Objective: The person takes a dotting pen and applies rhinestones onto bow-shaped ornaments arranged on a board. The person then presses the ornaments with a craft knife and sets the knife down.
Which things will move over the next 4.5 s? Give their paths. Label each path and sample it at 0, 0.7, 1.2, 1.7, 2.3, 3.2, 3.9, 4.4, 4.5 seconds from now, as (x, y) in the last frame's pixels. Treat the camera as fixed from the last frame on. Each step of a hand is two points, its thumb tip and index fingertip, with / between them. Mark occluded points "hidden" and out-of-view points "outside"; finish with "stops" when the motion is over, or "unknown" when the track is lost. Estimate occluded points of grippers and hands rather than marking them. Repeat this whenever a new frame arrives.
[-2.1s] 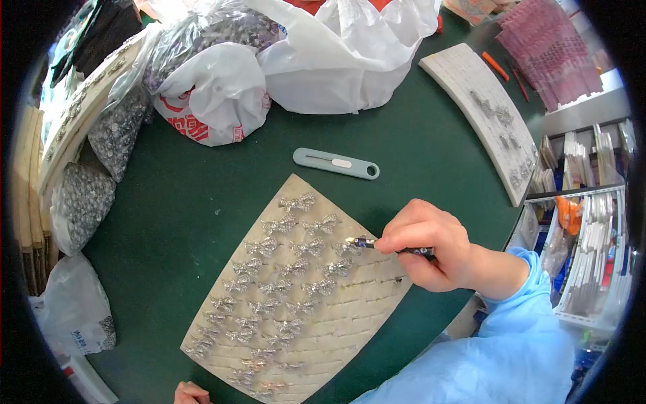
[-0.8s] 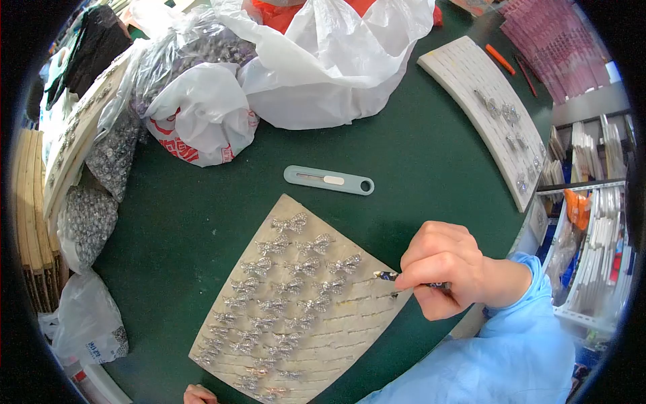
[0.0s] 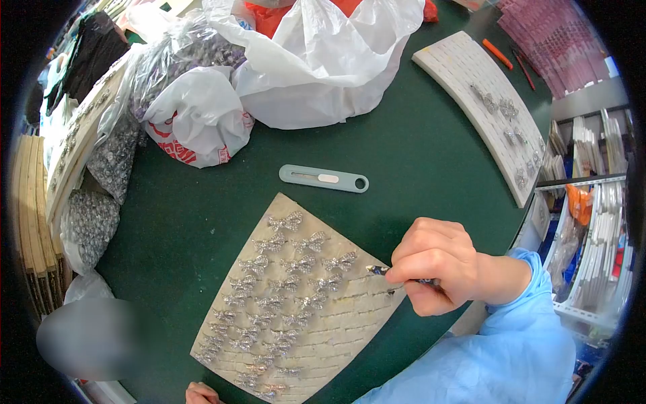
dark patterned dotting pen: (403, 276) (399, 278) (383, 287) (380, 289) (378, 291) (374, 299) (370, 292) (363, 286) (363, 286)
right hand: (402, 278)/(397, 273) (398, 277)/(394, 274) (385, 285)/(374, 284) (388, 284)/(369, 288) (381, 289)/(367, 289) (377, 296)/(365, 298) (376, 291)/(358, 291) (373, 287)/(352, 284) (372, 287)/(351, 284)

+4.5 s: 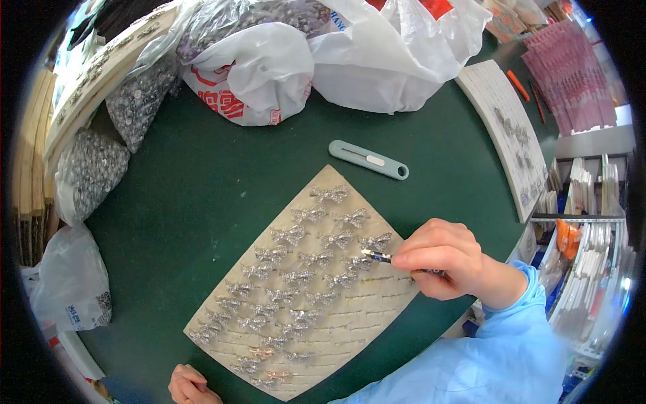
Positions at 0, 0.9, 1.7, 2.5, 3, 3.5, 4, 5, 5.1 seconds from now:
dark patterned dotting pen: (403, 264) (401, 274) (399, 282) (401, 284) (402, 278) (408, 267) (398, 275) (361, 285) (360, 285)
right hand: (407, 268)/(398, 259) (409, 273)/(396, 272) (408, 280)/(396, 281) (406, 283)/(396, 282) (407, 278)/(396, 279) (418, 265)/(403, 265) (406, 279)/(389, 276) (350, 291)/(351, 282) (350, 291)/(351, 281)

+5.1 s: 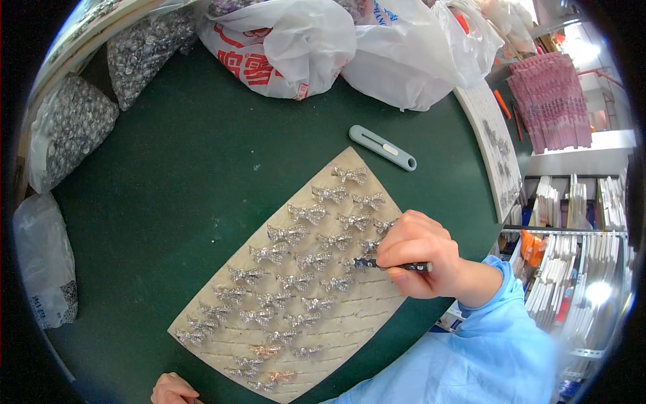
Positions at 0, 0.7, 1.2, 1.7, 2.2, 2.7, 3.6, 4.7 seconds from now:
right hand: (375, 273)/(383, 260) (385, 272)/(389, 260) (389, 272)/(389, 261) (382, 273)/(389, 262) stops

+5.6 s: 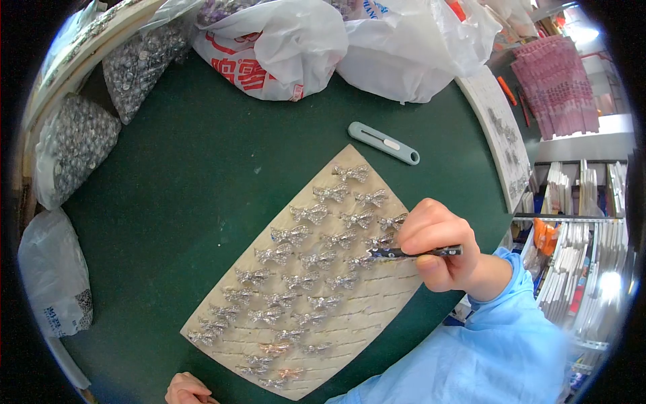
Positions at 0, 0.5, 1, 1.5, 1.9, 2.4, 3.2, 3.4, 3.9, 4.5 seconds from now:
dark patterned dotting pen: (415, 252) (461, 157) (413, 222) (472, 116) stops
light blue craft knife: (385, 142) (385, 142) (385, 142) (385, 142) (396, 126) (448, 159) (429, 223) (434, 225) (415, 233) (408, 254)
right hand: (404, 260)/(407, 244) (472, 171)/(471, 151) (422, 220)/(418, 210) (435, 154)/(442, 131) (413, 143)/(416, 129) (466, 128)/(441, 125) (442, 225)/(431, 199) (440, 231)/(433, 209) (430, 237)/(408, 216) (388, 270)/(400, 245)

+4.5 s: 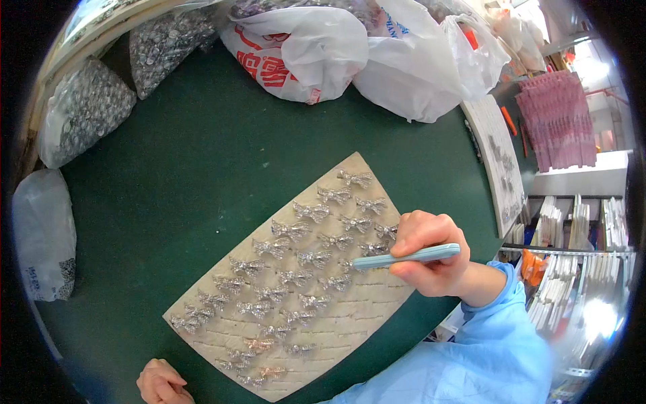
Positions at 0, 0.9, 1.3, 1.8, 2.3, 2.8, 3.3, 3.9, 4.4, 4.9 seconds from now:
light blue craft knife: (406, 257) (393, 256) stops
right hand: (383, 273)/(398, 248) (374, 271)/(385, 248) stops

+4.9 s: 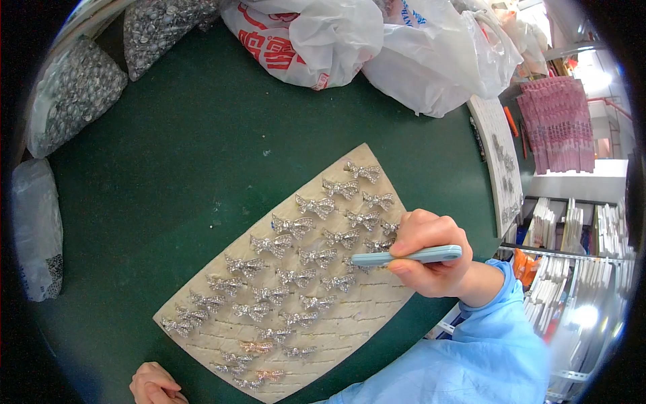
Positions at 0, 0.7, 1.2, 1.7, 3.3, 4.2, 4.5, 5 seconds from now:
light blue craft knife: (407, 256) (420, 251) (415, 253) (410, 254) (412, 253) (410, 254) (412, 254) (470, 206)
right hand: (381, 270)/(398, 245) (392, 266)/(412, 241) (391, 269)/(405, 250) (385, 272)/(399, 250) (386, 271)/(400, 249) (383, 271)/(397, 246) (386, 270)/(400, 246) (457, 220)/(474, 193)

